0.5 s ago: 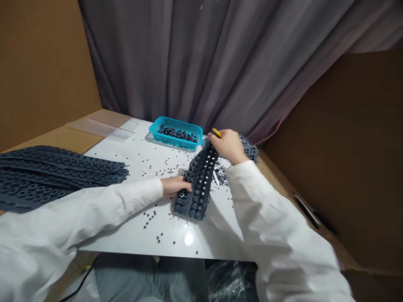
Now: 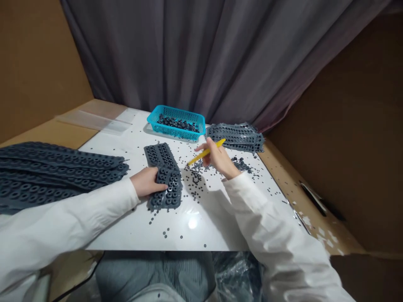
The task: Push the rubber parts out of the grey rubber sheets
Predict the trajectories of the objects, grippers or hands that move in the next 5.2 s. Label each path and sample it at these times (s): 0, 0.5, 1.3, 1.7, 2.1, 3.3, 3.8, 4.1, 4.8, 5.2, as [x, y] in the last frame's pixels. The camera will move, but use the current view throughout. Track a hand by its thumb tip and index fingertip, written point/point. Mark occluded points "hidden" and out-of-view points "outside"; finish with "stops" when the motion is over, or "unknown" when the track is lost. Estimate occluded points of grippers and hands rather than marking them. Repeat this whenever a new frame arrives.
grey rubber sheet with rings: [164, 172] [164, 173] [167, 172] [168, 171] [168, 170] [169, 173] [167, 174] [172, 173] stops
yellow craft knife: [206, 153] [204, 185] [217, 192] [218, 196] [218, 200] [216, 192] [215, 193] [214, 193] [213, 189] [213, 189]
left hand: [168, 186]/[163, 181] [171, 205]/[174, 198] [182, 201]/[183, 198] [183, 199]/[185, 198] [185, 199]/[185, 202] [184, 194]/[187, 193] [180, 197]/[183, 201] [185, 179]/[184, 183] [180, 176]/[182, 178] [185, 181]/[186, 189]
right hand: [205, 136]/[195, 151] [190, 187]/[194, 189] [197, 193]/[201, 193] [198, 199]/[202, 200] [199, 200]/[202, 201] [196, 194]/[200, 195] [196, 194]/[200, 195] [196, 194]/[200, 196] [195, 189]/[198, 191] [195, 189]/[198, 190]

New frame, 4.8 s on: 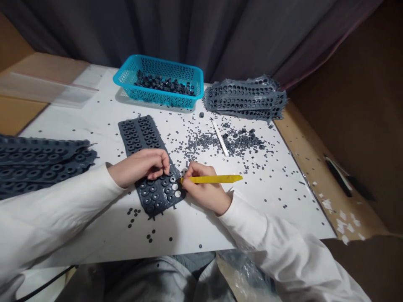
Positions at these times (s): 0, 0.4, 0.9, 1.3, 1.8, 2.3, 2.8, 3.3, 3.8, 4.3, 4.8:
grey rubber sheet with rings: [150, 164] [151, 165] [151, 164] [150, 164] [151, 164] [153, 168] [152, 166] [152, 165] [153, 168] [155, 167] [156, 170]
yellow craft knife: [210, 179] [210, 179] [210, 178] [210, 178] [211, 179] [211, 179] [208, 174] [206, 175] [208, 167] stops
handful of small rubber rings: hidden hidden hidden [161, 164] [154, 154] [146, 145] [163, 171] [163, 167] [162, 163] [153, 134] [142, 101]
left hand: [163, 165]/[166, 168] [171, 173]/[174, 181] [169, 167]/[178, 174] [167, 158]/[170, 165] [174, 182]/[173, 182] [167, 148]/[166, 150] [171, 175]/[176, 173] [173, 165]/[171, 169] [171, 168]/[172, 167] [172, 168]/[170, 172] [158, 106]/[156, 105]
right hand: [186, 180]/[190, 182] [186, 179]/[189, 182] [186, 179]/[189, 181] [186, 179]/[190, 182] [186, 179]/[190, 182] [186, 179]/[189, 181] [183, 175]/[186, 177] [182, 175]/[187, 178] [182, 168]/[186, 170] stops

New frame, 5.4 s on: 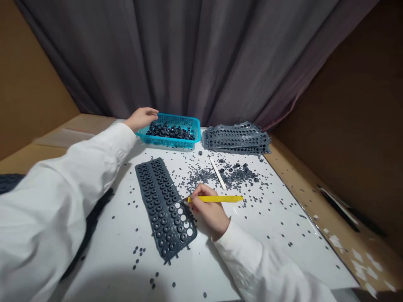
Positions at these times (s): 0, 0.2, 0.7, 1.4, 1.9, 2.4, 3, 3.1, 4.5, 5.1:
grey rubber sheet with rings: [164, 206] [164, 206] [160, 204] [152, 218] [153, 219] [155, 221] stops
yellow craft knife: [213, 199] [213, 186] [203, 190] [197, 203] [193, 202] [199, 197] [196, 196] [197, 195] [189, 185] [193, 184]
left hand: [161, 118]/[162, 114] [165, 159]/[163, 157] [160, 256]/[162, 267] [165, 216]/[166, 213] [165, 213]/[164, 218] [162, 195]/[160, 195] [168, 206]/[169, 208] [169, 203]/[169, 209] [168, 188]/[168, 196] [160, 182]/[164, 187]
right hand: [192, 198]/[194, 198] [191, 191]/[194, 190] [184, 198]/[188, 197] [176, 211]/[180, 210] [173, 212]/[178, 212] [175, 206]/[179, 205] [175, 204]/[179, 204] [175, 204]/[179, 204] [172, 196]/[177, 196] [175, 195]/[178, 193]

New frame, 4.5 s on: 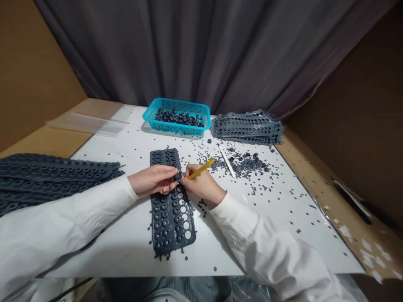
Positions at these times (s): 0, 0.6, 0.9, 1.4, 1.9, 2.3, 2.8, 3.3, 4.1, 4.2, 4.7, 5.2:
yellow craft knife: [200, 170] [204, 170] [203, 170] [202, 170] [207, 164] [206, 165] [203, 164] [204, 163] [201, 159] stops
handful of small rubber rings: [177, 176] [171, 173] [169, 172] [167, 170] [165, 169] [164, 163] [162, 156] [161, 149] [178, 165] [179, 166] [175, 164] [170, 152]
left hand: [181, 171]/[180, 180] [173, 166]/[176, 171] [184, 175]/[180, 175] [179, 181]/[176, 183] [176, 164]/[173, 165] [177, 169]/[180, 172] [181, 180]/[181, 180] [175, 154]/[172, 154] [178, 171]/[181, 169] [179, 172]/[181, 170] [179, 168]/[180, 169] [181, 160]/[178, 159]
right hand: [183, 181]/[189, 180] [185, 180]/[189, 178] [185, 180]/[189, 179] [184, 180]/[189, 180] [188, 172]/[192, 171] [187, 172]/[190, 172] [185, 174]/[189, 173] [186, 172]/[190, 172] [184, 167]/[189, 167] stops

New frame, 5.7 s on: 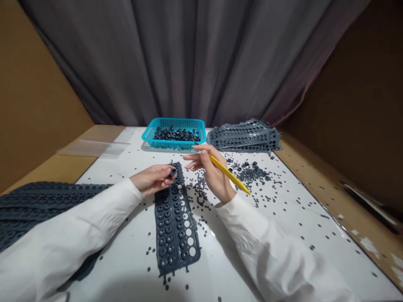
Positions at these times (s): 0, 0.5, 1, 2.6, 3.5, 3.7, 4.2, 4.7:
grey rubber sheet with rings: [174, 215] [174, 215] [174, 215] [174, 215] [168, 211] [168, 225] [174, 223] [174, 225]
yellow craft knife: [226, 172] [200, 195] [202, 204] [227, 165] [205, 177] [208, 182] [209, 180] [205, 182]
handful of small rubber rings: [173, 173] [172, 177] [160, 181] hidden hidden hidden hidden hidden
left hand: [175, 170]/[174, 177] [175, 177]/[177, 173] [169, 187]/[164, 180] unknown
right hand: [198, 153]/[192, 154] [175, 181]/[195, 179] [171, 187]/[194, 182] [204, 145]/[217, 149] [189, 175]/[188, 179] [190, 184]/[191, 182] [191, 186]/[192, 188] [188, 186]/[190, 191]

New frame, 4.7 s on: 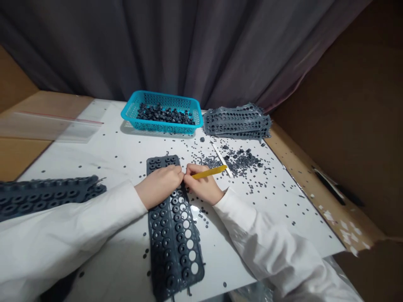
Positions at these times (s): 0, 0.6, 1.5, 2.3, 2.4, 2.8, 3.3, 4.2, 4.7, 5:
grey rubber sheet with rings: [173, 221] [174, 219] [174, 218] [173, 217] [173, 218] [173, 218] [171, 212] [173, 215] stops
yellow craft knife: [207, 173] [212, 167] [205, 160] [209, 162] [208, 163] [205, 160] [203, 155] [211, 156] [209, 158] [206, 158]
left hand: [177, 180]/[179, 186] [179, 160]/[180, 159] [181, 168]/[180, 171] [180, 175]/[181, 174] [181, 175]/[181, 174] [180, 174]/[179, 174] [179, 171]/[175, 174] [182, 175]/[183, 171] stops
right hand: [186, 177]/[190, 183] [190, 169]/[193, 172] [187, 167]/[190, 172] [189, 167]/[192, 171] [189, 167]/[192, 171] [186, 168]/[190, 172] [183, 163]/[188, 169] [189, 163]/[192, 167] [188, 166]/[191, 169] [186, 166]/[190, 171]

